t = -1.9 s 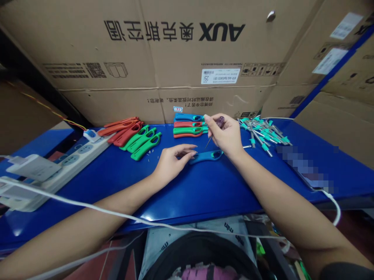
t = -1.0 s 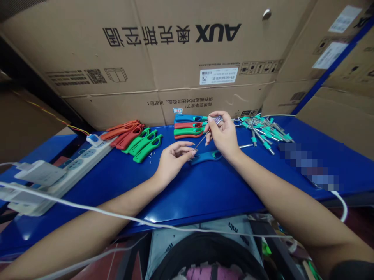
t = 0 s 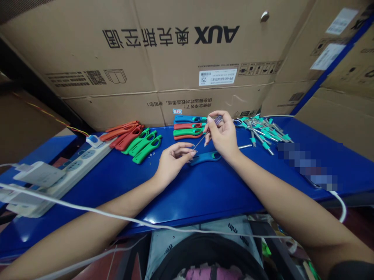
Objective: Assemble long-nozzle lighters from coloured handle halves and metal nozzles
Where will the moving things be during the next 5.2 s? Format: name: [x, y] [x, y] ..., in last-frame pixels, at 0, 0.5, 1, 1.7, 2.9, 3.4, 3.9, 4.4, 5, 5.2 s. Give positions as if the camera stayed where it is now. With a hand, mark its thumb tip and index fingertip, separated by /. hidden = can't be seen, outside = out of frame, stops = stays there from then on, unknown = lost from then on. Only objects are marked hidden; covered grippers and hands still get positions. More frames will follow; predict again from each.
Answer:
dark red-handled screwdriver: [210, 129] [210, 129] [210, 129] [210, 129] [209, 129] [202, 134] [198, 134] [195, 137] stops
left hand: [198, 153]/[194, 146] [197, 152]/[193, 146] [198, 153]/[194, 147] [198, 152]/[193, 145] [197, 151]/[193, 145] [199, 157]/[197, 149] [200, 158]/[195, 143] [195, 165]/[197, 158] [197, 165]/[196, 157] [197, 165]/[194, 159]
right hand: [207, 117]/[211, 117] [209, 116]/[212, 116] [207, 117]/[210, 116] [204, 121]/[213, 118] [204, 124]/[208, 115] [196, 136]/[195, 117] [194, 137]/[191, 117] [191, 141]/[187, 122] [189, 147]/[185, 130] [193, 141]/[184, 123]

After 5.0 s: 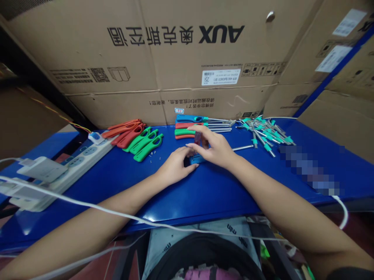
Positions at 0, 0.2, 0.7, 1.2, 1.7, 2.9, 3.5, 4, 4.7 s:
right hand: [190, 146]/[187, 130] [194, 140]/[186, 122] [194, 139]/[187, 127] [192, 141]/[192, 131] [194, 137]/[190, 129] [192, 143]/[191, 136] [198, 135]/[185, 128] [195, 139]/[187, 133] [191, 145]/[189, 134]

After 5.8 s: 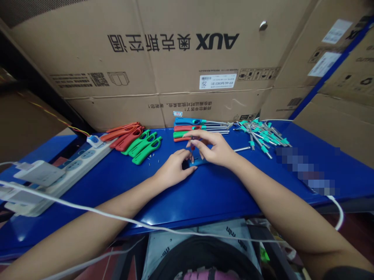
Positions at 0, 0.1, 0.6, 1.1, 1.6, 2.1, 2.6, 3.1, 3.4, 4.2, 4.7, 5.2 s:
dark red-handled screwdriver: [193, 146] [194, 145] [196, 145] [193, 146] [191, 147] [197, 140] [203, 133] [254, 124] [253, 126] [256, 128] [253, 129] [244, 138]
blue long-nozzle lighter: [209, 160] [209, 160] [208, 160] [209, 160] [207, 159] [211, 154] [205, 157] [207, 145] [198, 123] stops
green handle half (cover): [147, 150] [147, 150] [147, 150] [147, 150] [147, 150] [147, 150] [147, 150] [147, 150] [147, 150] [147, 150] [147, 150] [151, 144]
left hand: [196, 167]/[192, 163] [196, 166]/[193, 163] [196, 167]/[193, 163] [196, 167]/[193, 162] [196, 166]/[192, 161] [195, 164]/[196, 159] [195, 166]/[194, 162] [185, 145]/[191, 139] [179, 128]/[180, 122] [181, 128]/[180, 123] [181, 125]/[179, 122] [162, 139]/[158, 136]
right hand: [193, 141]/[184, 137] [191, 144]/[188, 141] [189, 146]/[187, 140] [189, 145]/[185, 145] [186, 144]/[183, 143] [179, 147]/[176, 144] [195, 130]/[196, 130] [249, 122]/[247, 123] [248, 123]/[247, 125] [252, 125]/[251, 129] [248, 128]/[248, 130] [240, 142]/[240, 140]

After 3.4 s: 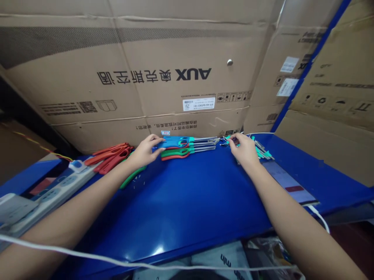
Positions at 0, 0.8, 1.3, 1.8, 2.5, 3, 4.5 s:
dark red-handled screwdriver: [235, 142] [238, 144] [236, 145] [230, 154] [224, 151] [201, 173] [225, 157]
green handle half (cover): [132, 177] [132, 177] [132, 177] [135, 167] [136, 164] [180, 182] [186, 176]
green handle half (base): hidden hidden hidden hidden hidden [182, 184] [190, 194]
left hand: [164, 148]/[166, 142] [169, 147]/[169, 142] [168, 145]/[167, 141] [148, 160]/[145, 156] [139, 169]/[137, 167] [181, 187]/[185, 179] [187, 209]/[182, 192]
right hand: [231, 140]/[230, 142] [234, 142]/[233, 145] [232, 144]/[231, 146] [227, 157]/[227, 155] [219, 150]/[217, 151] [196, 177]/[190, 173] [232, 149]/[236, 147]

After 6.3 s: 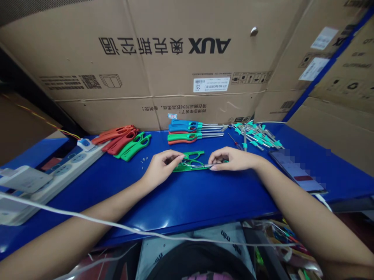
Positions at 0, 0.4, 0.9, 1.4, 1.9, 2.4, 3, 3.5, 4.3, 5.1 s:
left hand: [185, 157]/[185, 159] [185, 161]/[187, 160] [186, 164]/[189, 163] [186, 166]/[188, 164] [186, 166]/[189, 164] [187, 167]/[189, 165] [187, 167]/[190, 165] [187, 168]/[190, 166] [187, 167]/[189, 166] [186, 173]/[186, 168]
right hand: [211, 170]/[210, 168] [212, 164]/[202, 159] [214, 167]/[206, 166] [211, 168]/[211, 165] [210, 163]/[212, 165] [212, 164]/[212, 165] [211, 164]/[213, 168] [218, 165]/[219, 171] [215, 165]/[217, 169] [214, 165]/[213, 168]

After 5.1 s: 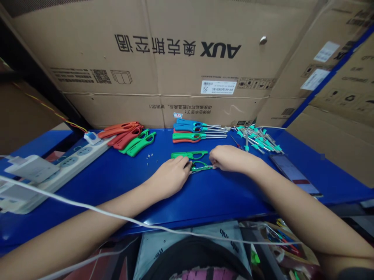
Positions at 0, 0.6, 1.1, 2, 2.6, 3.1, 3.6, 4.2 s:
left hand: [191, 171]/[190, 166] [185, 171]/[193, 162] [187, 171]/[193, 166] [188, 173]/[194, 165] [189, 172]/[196, 167] [189, 172]/[196, 164] stops
right hand: [217, 164]/[216, 168] [205, 163]/[208, 163] [199, 166]/[199, 166] [202, 165]/[203, 167] stops

